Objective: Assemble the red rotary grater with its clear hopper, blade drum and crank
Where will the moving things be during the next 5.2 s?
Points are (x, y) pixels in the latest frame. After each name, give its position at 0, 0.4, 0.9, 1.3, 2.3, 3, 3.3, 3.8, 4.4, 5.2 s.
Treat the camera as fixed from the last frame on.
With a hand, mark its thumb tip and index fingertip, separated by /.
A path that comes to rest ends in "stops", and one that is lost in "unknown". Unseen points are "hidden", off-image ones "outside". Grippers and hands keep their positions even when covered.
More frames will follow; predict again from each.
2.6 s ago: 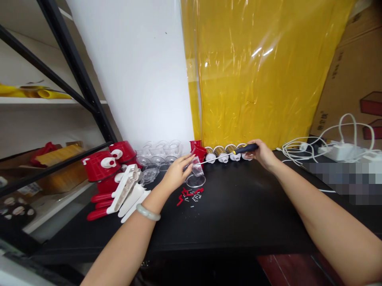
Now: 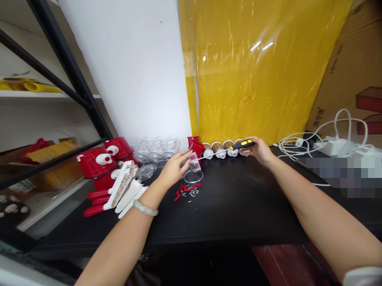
right hand: (250, 135)/(246, 142) (252, 135)/(247, 141) (245, 145)/(245, 142) (249, 137)/(243, 143) (248, 141)/(244, 143) (249, 138)/(245, 145) stops

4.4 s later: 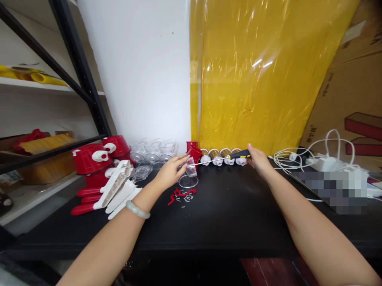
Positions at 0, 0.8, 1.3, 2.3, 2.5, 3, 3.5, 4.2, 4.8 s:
right hand: (247, 145)/(248, 155) (246, 146)/(242, 148) (244, 147)/(242, 150) (244, 147)/(244, 155) (244, 148)/(244, 149) (244, 147)/(244, 153) (242, 147)/(242, 153) (244, 147)/(243, 152) (243, 148)/(245, 149)

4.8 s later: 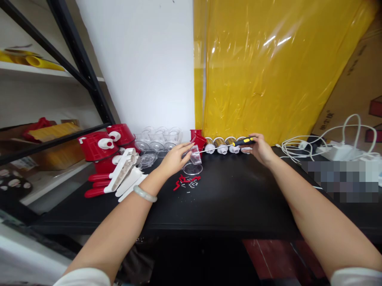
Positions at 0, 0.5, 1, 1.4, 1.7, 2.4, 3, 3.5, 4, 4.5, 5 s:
left hand: (191, 153)/(195, 145) (191, 153)/(195, 145) (191, 153)/(195, 145) (191, 153)/(195, 145) (191, 153)/(195, 145) (191, 153)/(195, 145) (194, 157)/(191, 142) (195, 158)/(183, 151) (196, 163)/(189, 156) (196, 163)/(189, 159) (196, 163)/(188, 160)

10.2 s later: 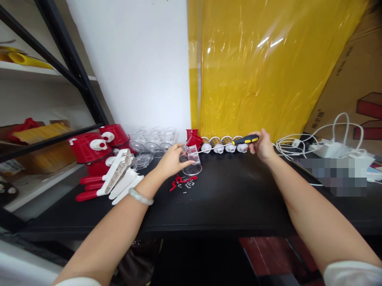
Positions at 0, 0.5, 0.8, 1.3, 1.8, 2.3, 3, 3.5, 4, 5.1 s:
right hand: (257, 129)/(249, 137) (254, 131)/(246, 134) (253, 130)/(245, 136) (251, 133)/(247, 135) (249, 132)/(248, 138) (250, 131)/(249, 136) (246, 135)/(249, 137) (248, 131)/(251, 138) (248, 133)/(248, 136) (251, 131)/(247, 137)

